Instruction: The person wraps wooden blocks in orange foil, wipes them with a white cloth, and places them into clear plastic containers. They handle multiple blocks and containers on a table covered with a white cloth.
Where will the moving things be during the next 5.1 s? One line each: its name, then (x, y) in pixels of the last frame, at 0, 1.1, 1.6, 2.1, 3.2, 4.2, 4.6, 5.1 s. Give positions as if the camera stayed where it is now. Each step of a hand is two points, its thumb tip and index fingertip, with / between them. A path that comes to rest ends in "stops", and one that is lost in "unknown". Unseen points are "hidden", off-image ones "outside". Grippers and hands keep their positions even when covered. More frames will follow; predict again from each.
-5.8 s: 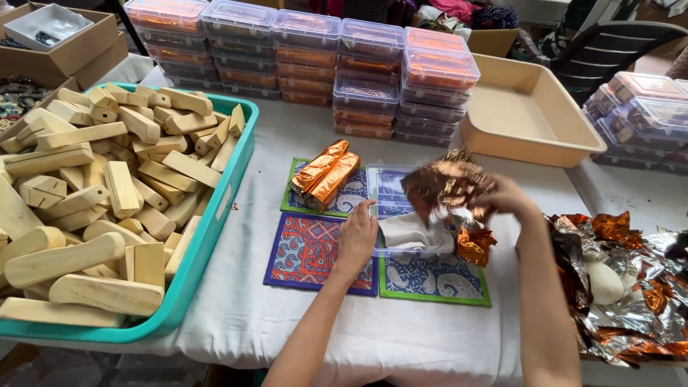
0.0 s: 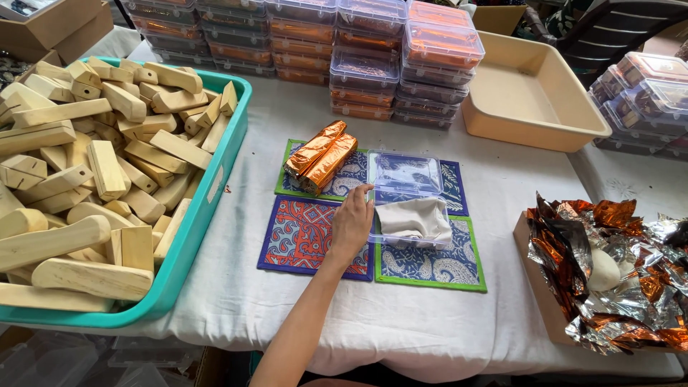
crumpled orange and silver foil sheet: hidden hidden hidden hidden (542, 133) (504, 132) hidden hidden

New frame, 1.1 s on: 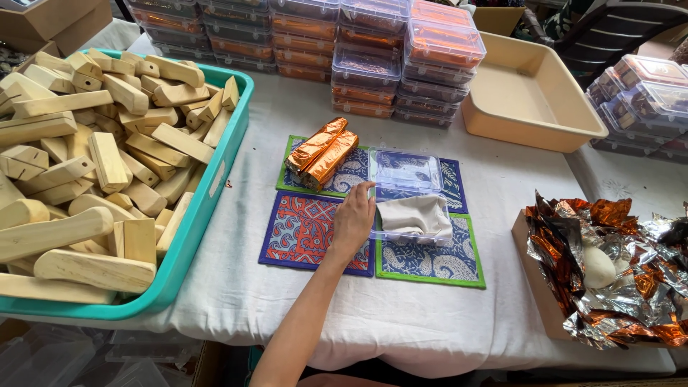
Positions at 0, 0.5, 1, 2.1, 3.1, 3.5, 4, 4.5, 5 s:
white cloth: (415, 216) (415, 216) (415, 216) (415, 216) (415, 216) (415, 216) (415, 216) (415, 216) (399, 211)
crumpled orange and silver foil sheet: hidden hidden hidden (542, 131) (504, 131) hidden hidden hidden hidden

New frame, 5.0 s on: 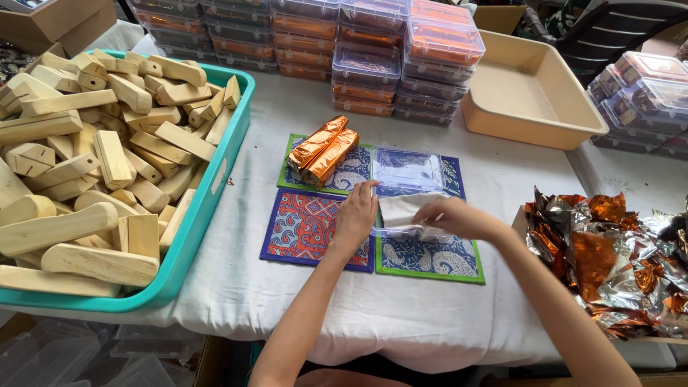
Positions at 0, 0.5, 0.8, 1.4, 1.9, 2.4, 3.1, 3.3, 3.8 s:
white cloth: (406, 211) (399, 223) (403, 215) (384, 211) (419, 207) (396, 218) (417, 211) (422, 220) (389, 215)
right hand: (425, 225)/(413, 219) (387, 213)/(379, 216) (411, 227)/(401, 226) (380, 211)/(373, 210) (430, 217)/(419, 208) (400, 232)/(399, 226) (420, 215)/(414, 204) (426, 215)/(419, 204) (387, 218)/(379, 206)

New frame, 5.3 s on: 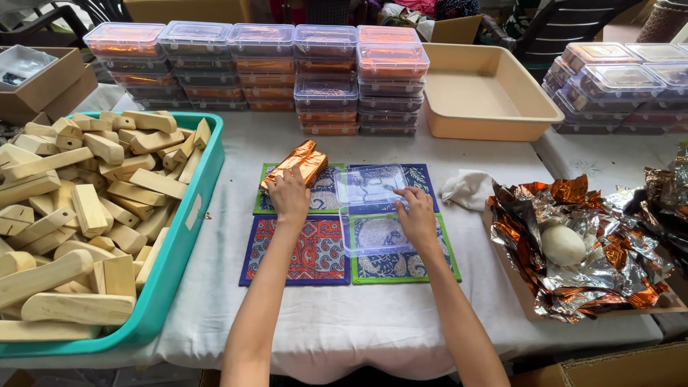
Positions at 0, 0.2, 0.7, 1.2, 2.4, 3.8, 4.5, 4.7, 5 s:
orange foil-wrapped block: (310, 171) (310, 171) (312, 175) (368, 184) (379, 196) (377, 213) stops
left hand: (309, 190)/(291, 164) (306, 190)/(289, 171) (313, 197)/(295, 170) (362, 195)/(341, 184) (385, 212)/(378, 193) (363, 213)/(355, 207) (354, 211)/(345, 207) (362, 212)/(360, 205) (365, 215)/(361, 209)

